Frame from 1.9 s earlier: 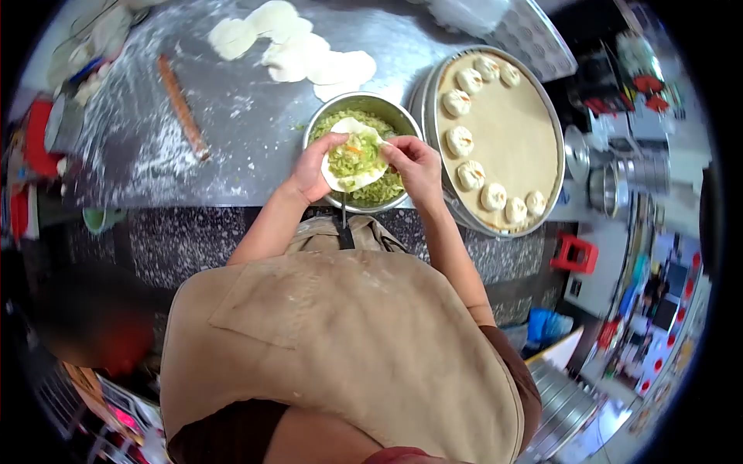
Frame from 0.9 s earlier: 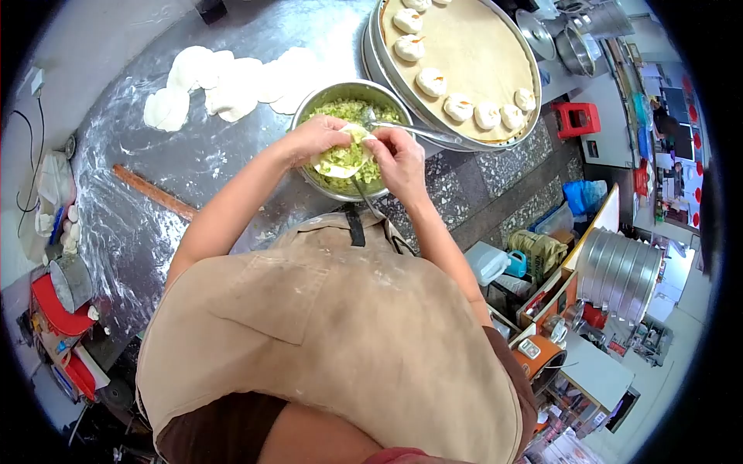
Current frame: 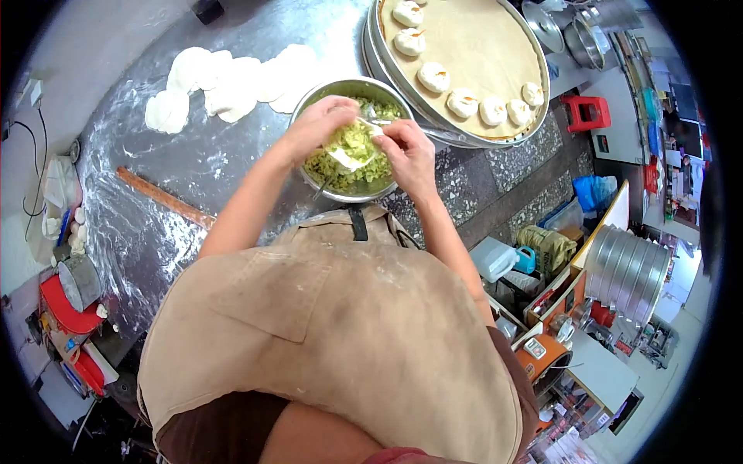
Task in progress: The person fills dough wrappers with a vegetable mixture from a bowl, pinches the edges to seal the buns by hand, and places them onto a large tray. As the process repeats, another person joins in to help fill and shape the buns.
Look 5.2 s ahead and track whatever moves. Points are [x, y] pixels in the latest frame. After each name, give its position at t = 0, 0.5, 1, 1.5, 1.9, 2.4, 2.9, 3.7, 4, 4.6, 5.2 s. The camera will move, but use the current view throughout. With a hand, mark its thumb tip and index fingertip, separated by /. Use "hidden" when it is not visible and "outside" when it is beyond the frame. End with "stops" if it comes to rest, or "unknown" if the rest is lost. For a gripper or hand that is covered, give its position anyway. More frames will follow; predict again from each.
dough wrapper / vegetable bun: [351, 143] [351, 146] [357, 138] [359, 137] [357, 148] [362, 151] [359, 156] [357, 153] [354, 157] [352, 159] [347, 164]
left hand: [358, 126]/[363, 116] [355, 139]/[363, 128] [346, 131]/[357, 123] [358, 131]/[361, 112] [360, 142]/[365, 130] [364, 142]/[372, 132] [352, 143]/[365, 126] [348, 143]/[360, 123] [349, 151]/[358, 130] [347, 148]/[362, 137] [333, 116]/[361, 137]
right hand: [379, 139]/[382, 134] [372, 142]/[377, 136] [379, 141]/[380, 139] [379, 142]/[385, 137] [377, 152]/[383, 146] [382, 153]/[386, 149] [377, 156]/[382, 152] [374, 158]/[379, 152] [369, 159]/[374, 150] [369, 158]/[371, 146] [367, 165]/[370, 156]

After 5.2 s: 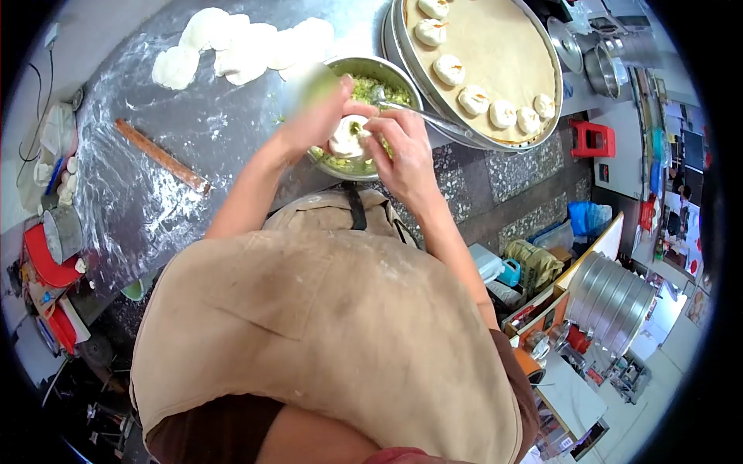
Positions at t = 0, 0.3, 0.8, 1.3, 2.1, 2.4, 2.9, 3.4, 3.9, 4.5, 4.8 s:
dough wrapper / vegetable bun: [349, 136] [356, 130] [358, 138] [353, 142] [349, 159] [359, 132] [360, 125] [309, 177] [257, 154] [333, 99] [377, 93]
left hand: [344, 84]/[368, 113] [330, 90]/[373, 106] [347, 96]/[375, 122] [318, 95]/[374, 115] [379, 102]/[389, 141] [336, 84]/[381, 112] [337, 85]/[378, 110] [296, 139]/[328, 158] [236, 122]/[270, 131] [309, 72]/[348, 82] [348, 60]/[394, 64]
right hand: [370, 139]/[375, 131] [370, 142]/[378, 138] [376, 150]/[376, 139] [369, 155]/[377, 145] [365, 165]/[362, 151] [371, 148]/[384, 127] [365, 144]/[370, 138] [322, 185]/[324, 171] [330, 123]/[332, 120] [344, 118]/[348, 111] [386, 111]/[406, 73]

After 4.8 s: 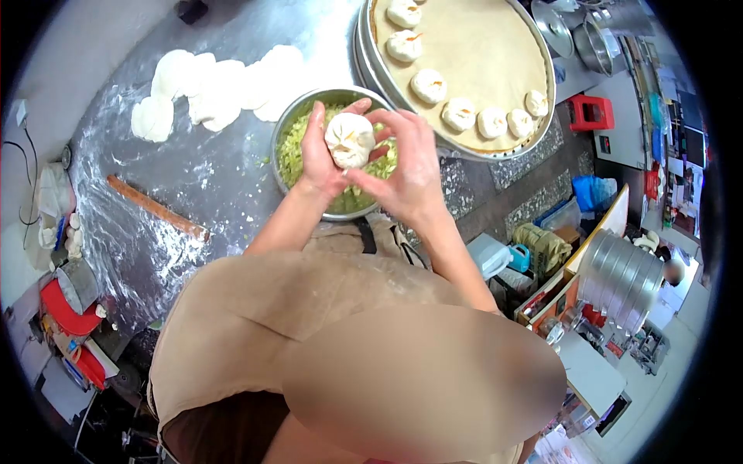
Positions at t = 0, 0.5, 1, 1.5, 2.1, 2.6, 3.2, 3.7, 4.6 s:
dough wrapper / vegetable bun: [349, 139] outside outside outside stops
dough wrapper / vegetable bun: [152, 118] [152, 118] [152, 118] [152, 118] [103, 146] [180, 218] [228, 232] [244, 221] [297, 174]
flat metal filling spatula: [301, 205] [301, 205] [301, 205] [328, 192] [362, 189] [356, 185] [307, 183] [334, 189] [347, 197]
left hand: [314, 106]/[363, 103] [277, 95]/[319, 76] [228, 169]/[244, 152] [146, 125]/[138, 134] [93, 159]/[95, 136] [152, 233]/[166, 184] [191, 227]/[222, 194] [213, 215]/[237, 190] [258, 159]/[297, 144]
right hand: [359, 167]/[373, 126] [458, 0]/outside outside [307, 215]/[291, 190] [345, 192]/[346, 187] [351, 188]/[349, 182] [321, 194]/[304, 187] [333, 187]/[332, 183] [357, 206]/[355, 191]

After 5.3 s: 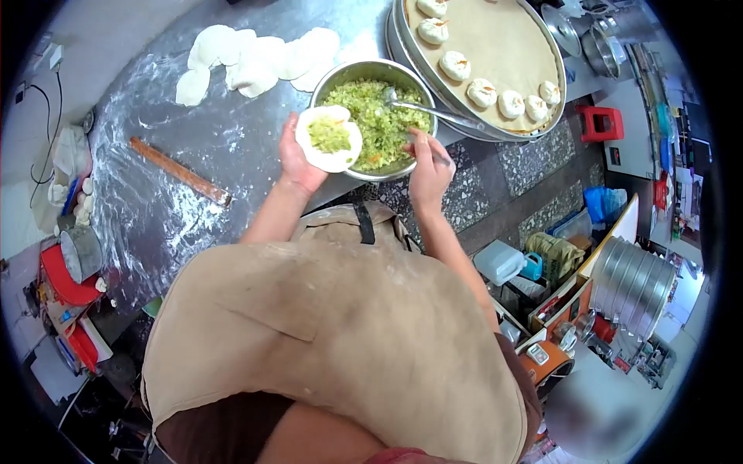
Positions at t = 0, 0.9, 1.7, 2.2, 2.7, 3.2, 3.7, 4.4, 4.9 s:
dough wrapper / vegetable bun: [329, 138] [335, 132] [338, 143] [337, 149] [337, 155] [341, 151] [339, 152] [351, 137] [342, 134]
flat metal filling spatula: [416, 143] [350, 170] stops
left hand: [291, 114]/[328, 107] [314, 105]/[340, 101] [340, 131]/[344, 115] [341, 138]/[347, 122] [346, 146]/[353, 133] [346, 133]/[355, 129] [353, 138]/[361, 140] [353, 124]/[359, 111] [346, 127]/[355, 117]
right hand: [419, 138]/[410, 132] [382, 151]/[380, 134] [367, 124]/[367, 124] [364, 138]/[367, 131] [367, 144]/[369, 137] [371, 143]/[374, 139] [368, 141]/[373, 137] [374, 131]/[379, 126] [367, 134]/[370, 126]

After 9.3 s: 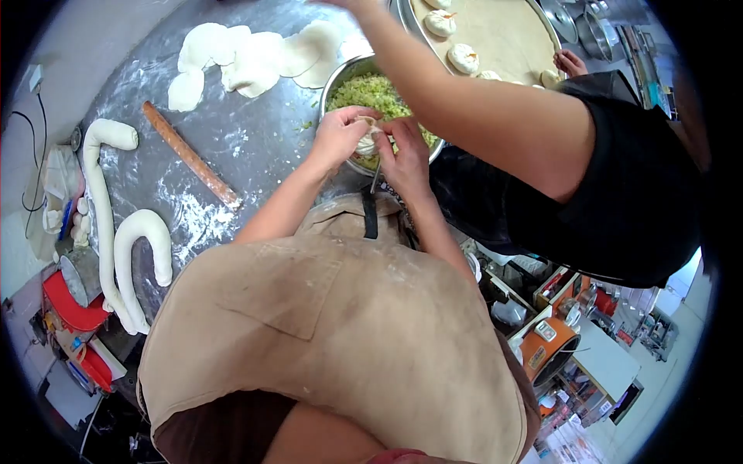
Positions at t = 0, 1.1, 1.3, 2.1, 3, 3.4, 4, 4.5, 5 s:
dough wrapper / vegetable bun: [367, 137] [300, 182] [287, 193] [296, 220] [310, 288] [275, 287] [243, 217] [276, 211] [274, 183]
left hand: [365, 124]/[377, 117] [287, 139]/[319, 161] [267, 142]/[315, 164] [289, 163]/[321, 195] [302, 236]/[329, 254] [274, 235]/[306, 251] [207, 188]/[256, 190] [264, 167]/[294, 185] [261, 146]/[287, 164]
right hand: [380, 137]/[386, 128] [316, 187]/[315, 176] [303, 196]/[304, 187] [310, 230]/[304, 227] [327, 295]/[323, 298] [287, 299]/[282, 292] [248, 234]/[254, 232] [281, 222]/[279, 220] [384, 160]/[394, 163]

